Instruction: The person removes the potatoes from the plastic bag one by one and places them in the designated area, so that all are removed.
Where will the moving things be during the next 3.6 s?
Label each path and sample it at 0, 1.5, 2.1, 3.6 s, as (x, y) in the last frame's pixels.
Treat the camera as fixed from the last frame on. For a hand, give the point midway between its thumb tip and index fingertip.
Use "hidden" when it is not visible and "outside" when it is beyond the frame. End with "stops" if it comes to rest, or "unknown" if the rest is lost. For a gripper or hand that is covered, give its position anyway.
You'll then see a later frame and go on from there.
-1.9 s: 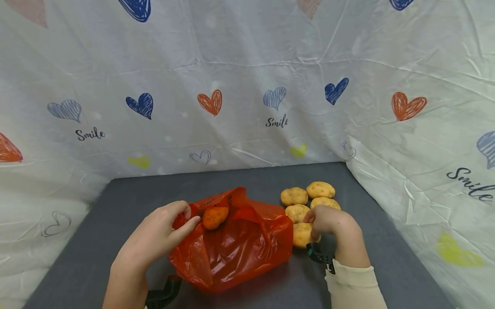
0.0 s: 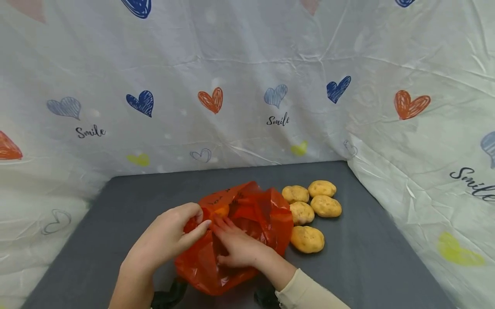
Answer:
oblong yellow potato: (218, 212) (236, 227) (238, 222) (319, 192)
right hand: (211, 240) (234, 230) (231, 220) (321, 193)

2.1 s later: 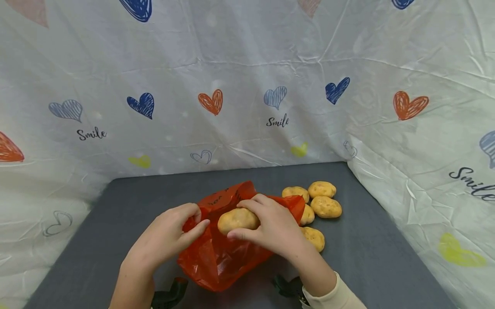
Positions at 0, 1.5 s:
oblong yellow potato: (237, 221) (318, 192)
right hand: (231, 221) (321, 193)

